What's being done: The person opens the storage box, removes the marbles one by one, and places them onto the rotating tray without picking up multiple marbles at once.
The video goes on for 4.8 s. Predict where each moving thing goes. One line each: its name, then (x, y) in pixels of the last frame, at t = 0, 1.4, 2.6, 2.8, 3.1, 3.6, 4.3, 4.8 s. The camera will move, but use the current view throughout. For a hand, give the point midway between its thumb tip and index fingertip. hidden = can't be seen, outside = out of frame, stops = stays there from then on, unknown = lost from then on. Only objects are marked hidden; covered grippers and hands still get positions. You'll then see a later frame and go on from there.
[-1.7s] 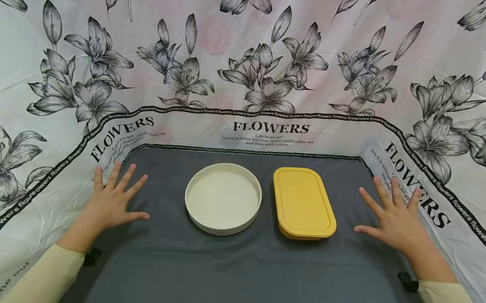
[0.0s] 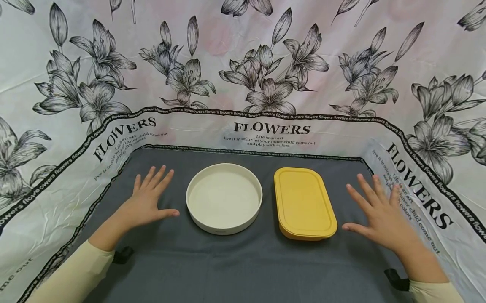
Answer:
left hand: (181, 191) (222, 198) (280, 215) (284, 217) (285, 218) (286, 217) stops
right hand: (347, 207) (340, 210) (328, 215) (327, 215) (324, 218) (315, 221) (306, 223) (303, 226)

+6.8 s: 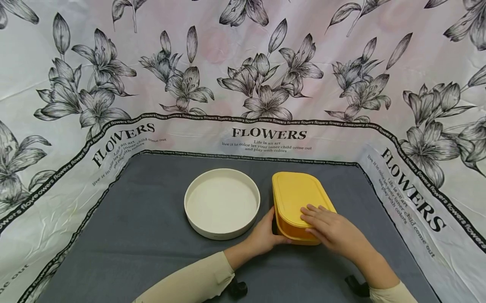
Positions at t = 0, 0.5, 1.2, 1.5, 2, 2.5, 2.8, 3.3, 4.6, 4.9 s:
yellow box lid: (304, 199) (305, 196) (314, 181) (328, 177) (344, 183) (354, 190) (360, 193) (364, 200) (363, 210) (360, 209)
right hand: (306, 223) (313, 214) (334, 196) (348, 192) (367, 193) (379, 198) (386, 203) (389, 214) (383, 224) (379, 226)

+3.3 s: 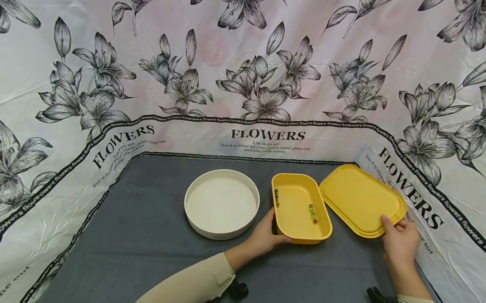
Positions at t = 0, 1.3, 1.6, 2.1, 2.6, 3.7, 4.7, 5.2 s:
yellow box lid: (362, 200) (361, 210) (357, 210) stops
left hand: (289, 220) (289, 220) (289, 220) (290, 221) (290, 221) (289, 213) (276, 207) (263, 203)
right hand: (387, 215) (381, 224) (377, 227) (376, 234) (383, 235) (361, 209) (327, 195) (313, 189)

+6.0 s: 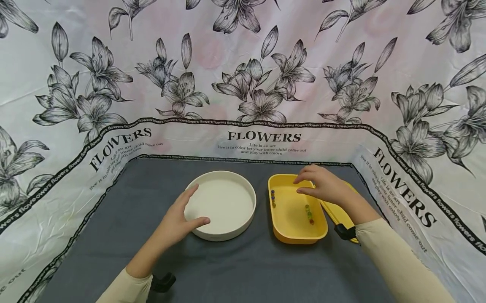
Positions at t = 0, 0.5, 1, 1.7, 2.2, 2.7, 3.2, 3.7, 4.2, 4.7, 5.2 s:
brown glass marble: (274, 205) (274, 205) (274, 205) (274, 205) (274, 205) (274, 205) (274, 201) (273, 189) (260, 180) (244, 178) (226, 179)
left hand: (209, 201) (190, 205) unknown
right hand: (298, 189) (290, 194) (284, 197) (282, 201) (278, 205) (278, 206) (279, 202) (277, 189) (265, 181) (252, 178) (236, 180)

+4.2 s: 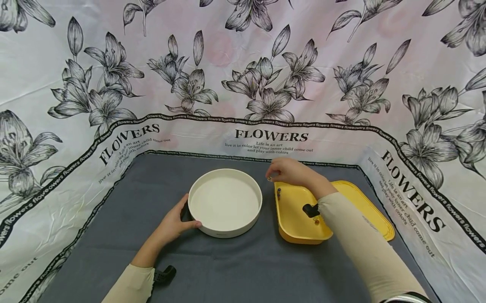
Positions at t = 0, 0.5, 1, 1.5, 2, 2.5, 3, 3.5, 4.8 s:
brown glass marble: (270, 178) (256, 175) (238, 176) (225, 181) (225, 200) stops
right hand: (272, 180) (259, 177) (242, 178) (232, 181) (233, 181) (253, 175) (277, 179) (283, 188) (283, 199)

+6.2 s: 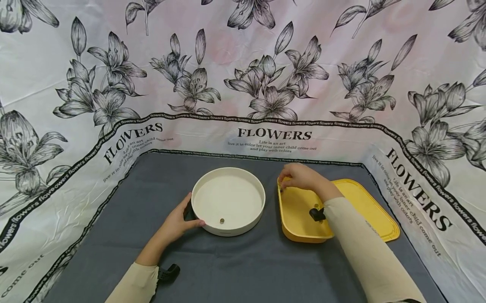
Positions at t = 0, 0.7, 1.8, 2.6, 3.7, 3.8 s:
dark glass marble: (280, 184) (267, 177) (235, 172) (229, 192) stops
right hand: (282, 185) (269, 178) (240, 172) (239, 172) (282, 175) (284, 177)

